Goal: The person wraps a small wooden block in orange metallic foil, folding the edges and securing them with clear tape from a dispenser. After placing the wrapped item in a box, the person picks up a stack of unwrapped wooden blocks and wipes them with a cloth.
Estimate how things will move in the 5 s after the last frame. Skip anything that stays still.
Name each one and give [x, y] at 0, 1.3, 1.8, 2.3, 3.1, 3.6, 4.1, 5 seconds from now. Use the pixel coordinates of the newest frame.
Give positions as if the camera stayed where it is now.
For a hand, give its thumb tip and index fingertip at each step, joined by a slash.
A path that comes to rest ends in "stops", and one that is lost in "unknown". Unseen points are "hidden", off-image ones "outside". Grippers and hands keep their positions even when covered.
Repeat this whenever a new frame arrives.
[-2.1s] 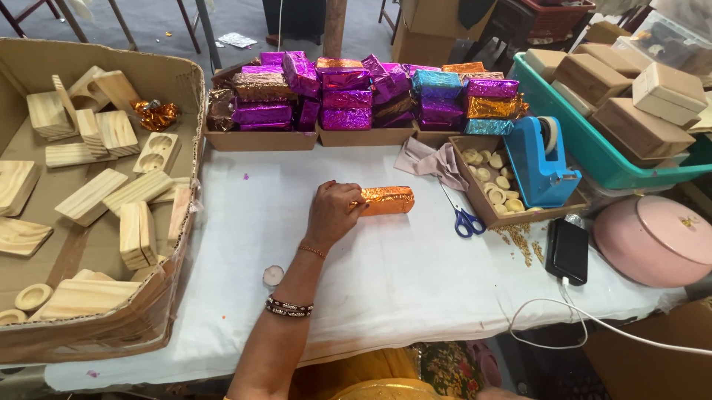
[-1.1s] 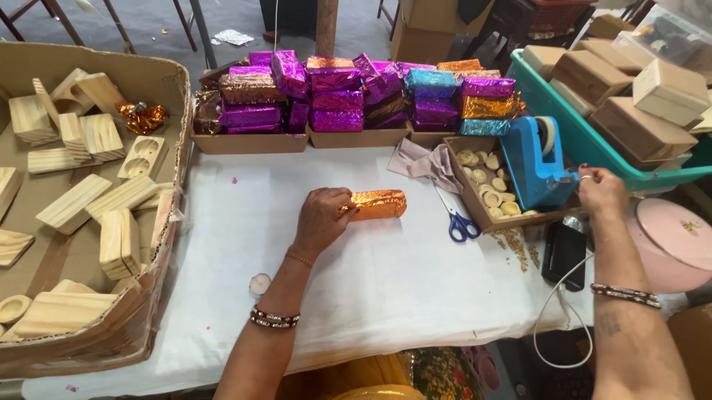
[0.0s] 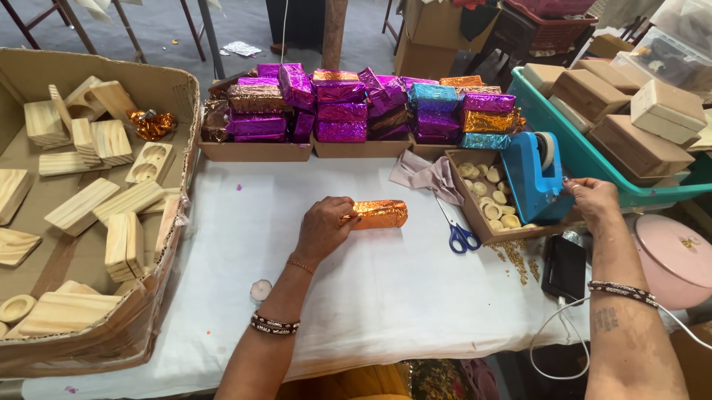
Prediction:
right hand: [565, 181]/[564, 184] [567, 192]/[572, 193] [568, 196]/[575, 196] [585, 193]/[574, 202] [565, 197]/[564, 202] [567, 199]/[565, 201] [566, 198]/[564, 200] [566, 205]/[568, 208]

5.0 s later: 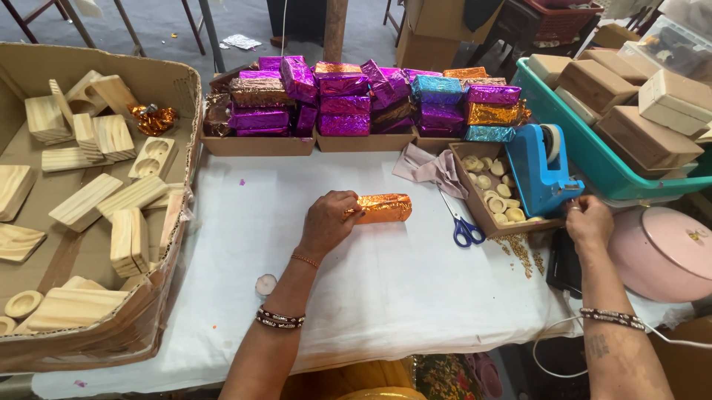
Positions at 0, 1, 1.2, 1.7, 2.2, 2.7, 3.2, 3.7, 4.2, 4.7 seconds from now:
wooden block wrapped in orange foil: [378, 208] [383, 209] [381, 209] [381, 210] [385, 209] [381, 201] [391, 187] [394, 196] stops
left hand: [362, 213]/[356, 210] [366, 213]/[360, 212] [365, 212]/[362, 210] [366, 213]/[362, 212] [370, 219]/[367, 193] [366, 213]/[365, 181] [372, 204]/[369, 179] [382, 215]/[367, 175] [385, 216]/[369, 179] [386, 208]/[375, 193]
right hand: [572, 200]/[574, 203] [391, 183]/[392, 190] [382, 195]/[383, 201] [387, 211]/[399, 216] [433, 174]/[435, 186] [425, 188]/[422, 195] [419, 207]/[414, 184] [404, 208]/[403, 188] [395, 210]/[416, 175] [394, 213]/[414, 193]

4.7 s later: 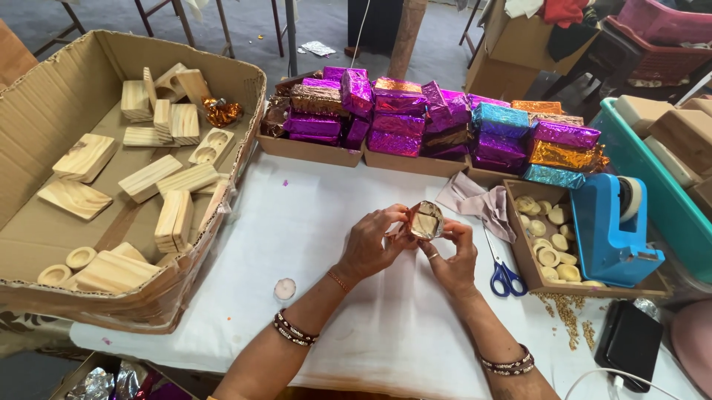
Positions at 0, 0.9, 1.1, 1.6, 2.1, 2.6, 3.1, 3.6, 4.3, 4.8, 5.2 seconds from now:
wooden block wrapped in orange foil: [419, 224] [411, 230] [409, 230] [410, 234] [412, 226] [415, 230] [410, 228] [410, 230] [406, 233] [400, 233] [406, 229]
left hand: [411, 236]/[402, 218] [409, 238]/[404, 223] [410, 238]/[405, 212] [411, 238]/[411, 225] [411, 235]/[399, 219] [414, 241]/[405, 231] [396, 237]/[397, 220] [417, 250]/[408, 235] [418, 244]/[404, 235] [405, 237]/[394, 232] [383, 224]/[385, 216]
right hand: [419, 241]/[444, 224] [419, 240]/[421, 228] [420, 240]/[426, 227] [419, 244]/[423, 225] [416, 240]/[429, 225] [418, 247]/[431, 218] [414, 244]/[429, 226] [414, 246]/[427, 227] [409, 250]/[422, 229] [403, 252]/[421, 228] [408, 247]/[429, 224]

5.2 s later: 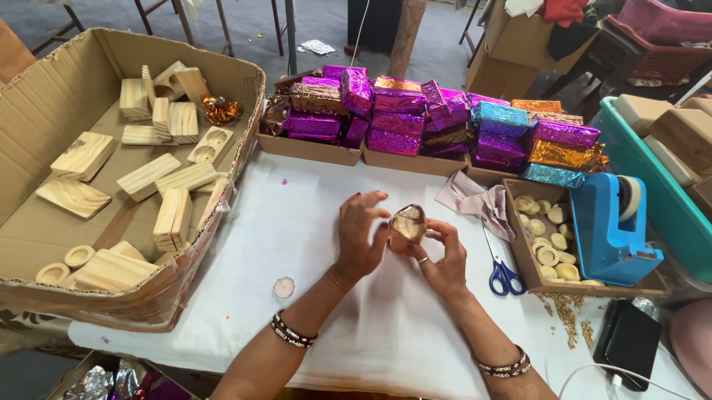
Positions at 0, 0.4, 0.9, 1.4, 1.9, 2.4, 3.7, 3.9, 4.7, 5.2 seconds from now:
left hand: [384, 223]/[386, 215] [397, 232]/[391, 213] [386, 221]/[383, 217] [401, 236]/[395, 223] [409, 239]/[401, 230] [399, 240]/[405, 220] [409, 239]/[408, 233] [409, 237]/[407, 233] [407, 243]/[399, 226] [408, 240]/[406, 233]
right hand: [408, 246]/[429, 223] [412, 244]/[434, 220] [407, 247]/[424, 227] [416, 241]/[436, 223] [415, 244]/[424, 227] [413, 247]/[427, 224] [416, 247]/[422, 230] [422, 243]/[421, 231] [423, 245]/[425, 234] [417, 249]/[420, 233]

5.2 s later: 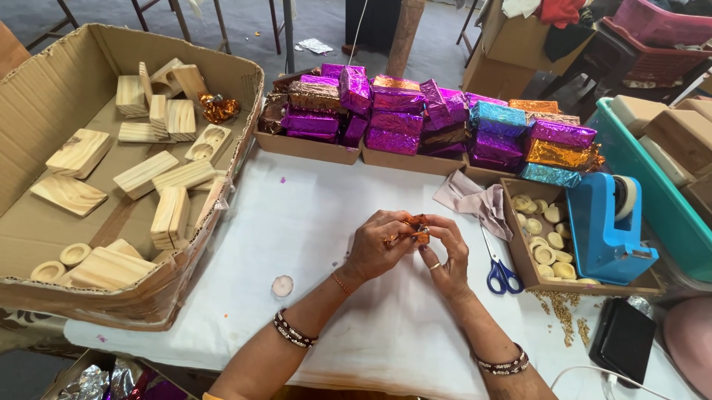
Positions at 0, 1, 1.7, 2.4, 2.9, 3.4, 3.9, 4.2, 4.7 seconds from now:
left hand: [410, 237]/[409, 230] [417, 239]/[416, 233] [416, 238]/[413, 230] [411, 231]/[409, 229] [413, 232]/[412, 232] [412, 234]/[410, 232] [416, 230]/[412, 207] [419, 233]/[409, 207] [416, 231]/[411, 214]
right hand: [419, 246]/[422, 230] [421, 241]/[424, 233] [421, 240]/[424, 232] [420, 237]/[423, 229] [439, 228]/[435, 225] [424, 230]/[432, 215] stops

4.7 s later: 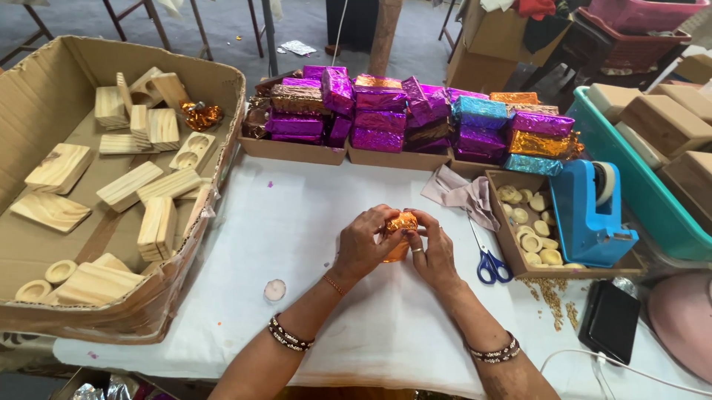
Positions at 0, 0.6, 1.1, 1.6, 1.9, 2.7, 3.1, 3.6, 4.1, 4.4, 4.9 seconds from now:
left hand: [401, 231]/[395, 214] [399, 232]/[388, 218] [388, 226]/[379, 210] stops
right hand: [409, 231]/[414, 212] [441, 222]/[449, 205] [620, 230]/[627, 222] [609, 217]/[611, 223] [605, 216]/[604, 220] [612, 221]/[618, 220] [610, 232]/[617, 233] [610, 238]/[618, 236] stops

